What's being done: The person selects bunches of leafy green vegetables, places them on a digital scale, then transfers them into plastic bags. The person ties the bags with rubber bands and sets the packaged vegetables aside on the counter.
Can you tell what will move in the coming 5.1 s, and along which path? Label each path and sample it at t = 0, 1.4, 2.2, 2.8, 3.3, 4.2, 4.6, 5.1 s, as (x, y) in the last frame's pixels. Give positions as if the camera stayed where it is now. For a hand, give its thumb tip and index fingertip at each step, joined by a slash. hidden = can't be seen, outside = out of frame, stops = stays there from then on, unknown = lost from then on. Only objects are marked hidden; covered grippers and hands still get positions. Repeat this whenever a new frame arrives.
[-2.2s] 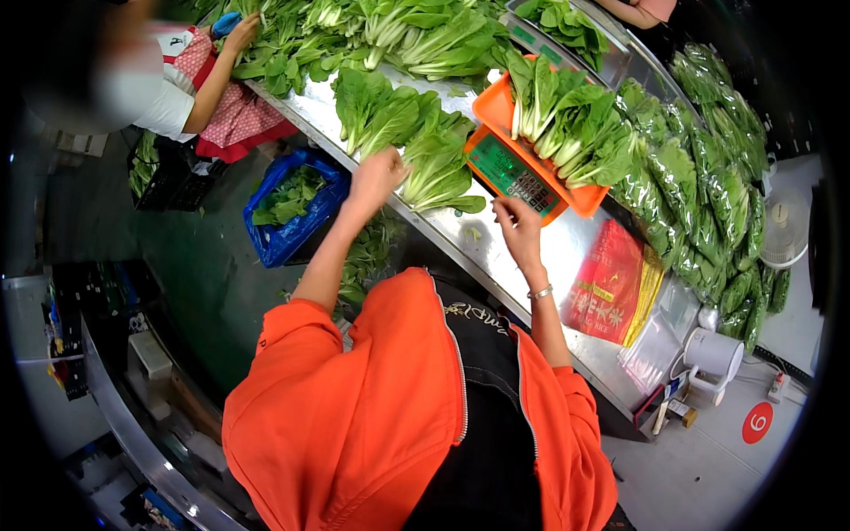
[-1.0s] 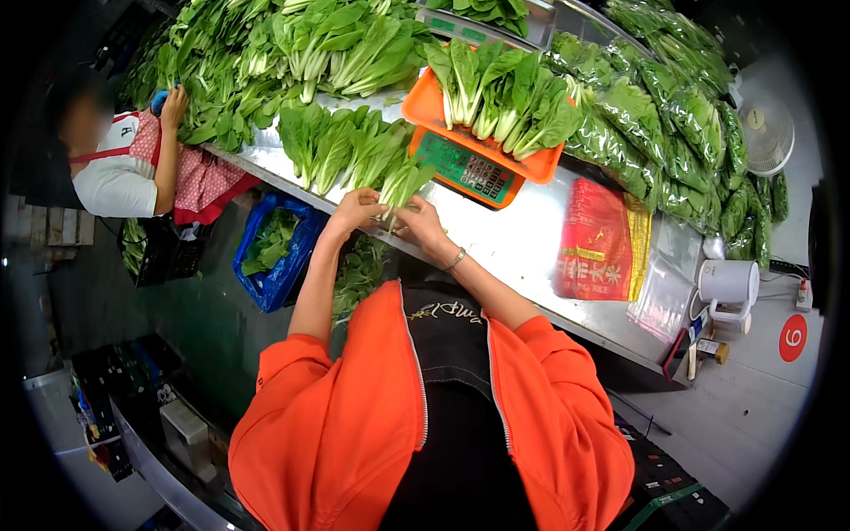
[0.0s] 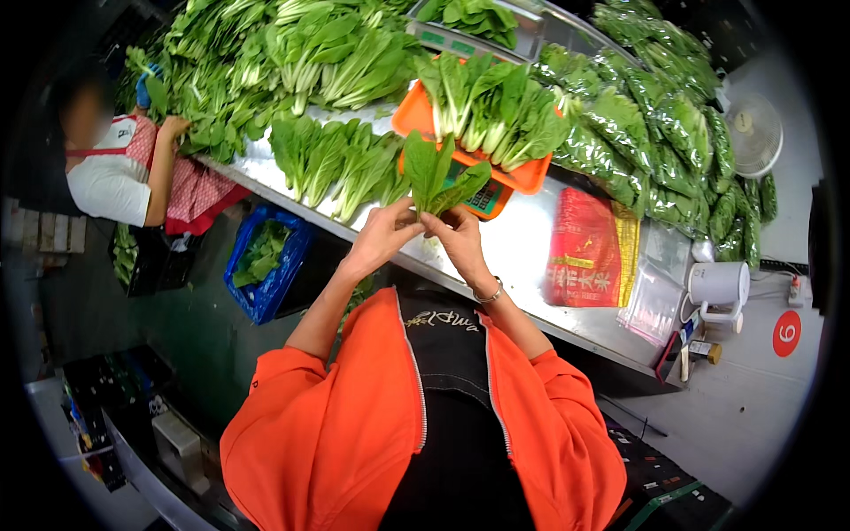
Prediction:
single bok choy plant: (436, 179) (503, 113) (503, 113) hidden hidden hidden hidden hidden
bunch of bok choy: (489, 109) (489, 109) (495, 108) (497, 105) (486, 99) (493, 105) (493, 100) (607, 252)
left hand: (422, 223)/(419, 208) (396, 108)/(379, 99) (479, 100)/(415, 72) (494, 137)/(444, 72) (494, 142)/(447, 81) (472, 97)/(444, 79) (478, 99)/(483, 89) (594, 254)/(585, 232)
right hand: (428, 214)/(427, 211) (560, 189)/(557, 198) (542, 145)/(547, 145) (532, 139)/(574, 145) (515, 121)/(521, 116) (522, 117)/(532, 115) (503, 110)/(517, 104) (615, 269)/(616, 256)

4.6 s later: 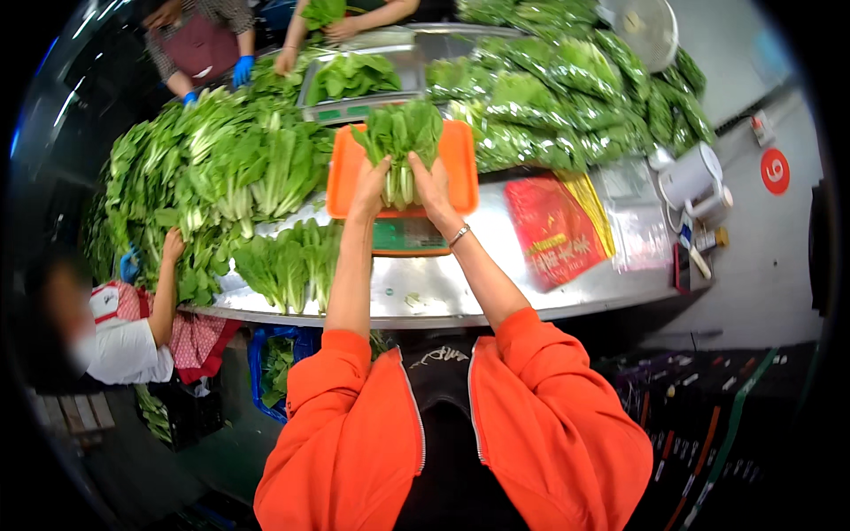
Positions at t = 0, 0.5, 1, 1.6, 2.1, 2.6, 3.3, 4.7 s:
bunch of bok choy: (400, 149) (568, 219) (541, 229) (524, 228) (530, 226) (520, 229) (501, 218) (525, 227)
red and yellow rice sack: (558, 228) (558, 228) (558, 228) (558, 228) (558, 228) (544, 233) (535, 226) (548, 233)
left hand: (388, 155)/(389, 142) (560, 228)/(543, 213) (534, 239)/(521, 221) (535, 252)/(493, 214) (546, 255)/(495, 223) (529, 260)/(488, 220) (503, 251)/(488, 223) (515, 263)/(494, 222)
right hand: (413, 153)/(423, 140) (585, 229)/(581, 216) (552, 244)/(552, 229) (529, 254)/(517, 251) (547, 240)/(526, 244) (560, 282)/(552, 262) (523, 239)/(515, 238) (523, 248)/(519, 225)

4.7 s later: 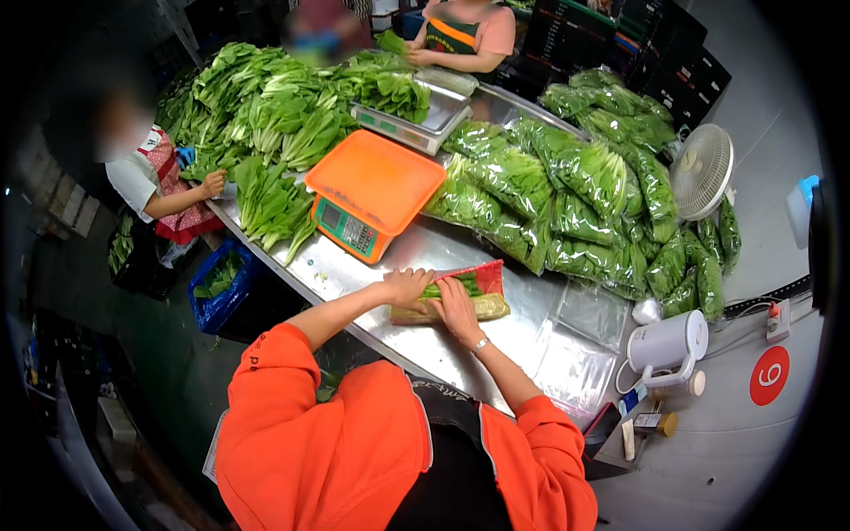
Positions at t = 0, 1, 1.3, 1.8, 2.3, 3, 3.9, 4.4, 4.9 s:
bunch of bok choy: (449, 288) (445, 297) (511, 300) (555, 453) (564, 421) (551, 401) (523, 331) (489, 308) (481, 312)
red and yellow rice sack: (452, 297) (448, 307) (499, 312) (541, 455) (540, 433) (540, 413) (518, 337) (486, 320) (479, 325)
clear plastic bag: (574, 373) (574, 373) (574, 373) (572, 366) (564, 367) (572, 365) (539, 284) (491, 269) (485, 264)
left hand: (423, 314)/(429, 271) (446, 302)/(420, 282) (502, 335)/(487, 289) (550, 388)/(562, 374) (561, 370)/(560, 370) (579, 360)/(580, 358) (513, 322)/(517, 317) (491, 333)/(499, 320) (465, 329)/(472, 322)
right hand: (433, 303)/(439, 280) (442, 270)/(463, 244) (483, 313)/(550, 274) (574, 451)/(588, 450) (548, 427)/(596, 411) (543, 387)/(587, 361) (532, 320)/(545, 303) (480, 314)/(512, 284) (467, 318)/(508, 282)

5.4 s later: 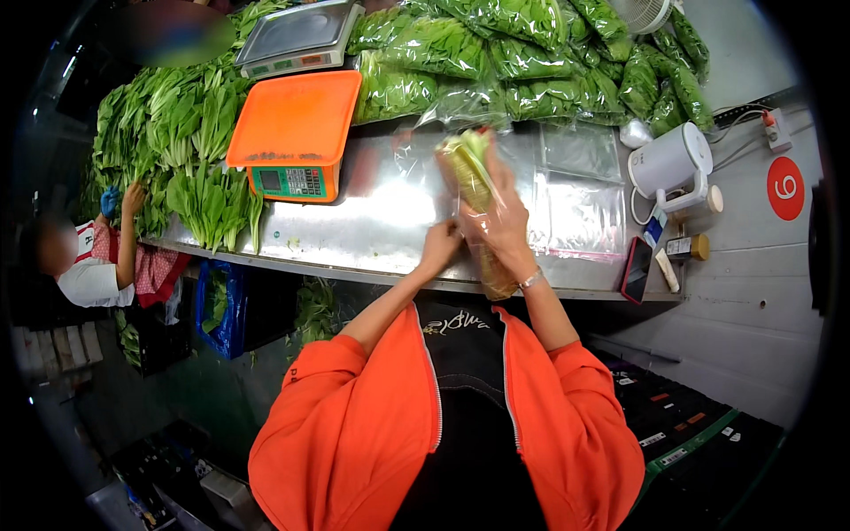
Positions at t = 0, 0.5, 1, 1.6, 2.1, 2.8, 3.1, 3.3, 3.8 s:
bunch of bok choy: (475, 199) (438, 215) (444, 208) (450, 209) (453, 211) (472, 200) (492, 216) (483, 218) (462, 177)
red and yellow rice sack: (478, 212) (444, 224) (453, 218) (463, 222) (466, 223) (483, 213) (507, 221) (495, 221) (465, 177)
clear plastic bag: (467, 166) (433, 209) (443, 199) (451, 197) (468, 208) (500, 215) (508, 217) (503, 216) (469, 175)
left hand: (462, 230)/(464, 231) (455, 278)/(448, 280) (507, 242)/(499, 196) (489, 222)/(489, 212) (542, 279)/(551, 268) (528, 278)/(533, 270) (570, 203)/(564, 194) (522, 239)/(507, 190) (452, 212)/(423, 148)
right hand: (460, 206)/(490, 153) (421, 210)/(428, 170) (434, 213)/(436, 170) (434, 210)/(436, 176) (446, 216)/(444, 173) (457, 200)/(464, 162) (468, 212)/(469, 198) (460, 217)/(463, 210) (482, 203)/(488, 150)

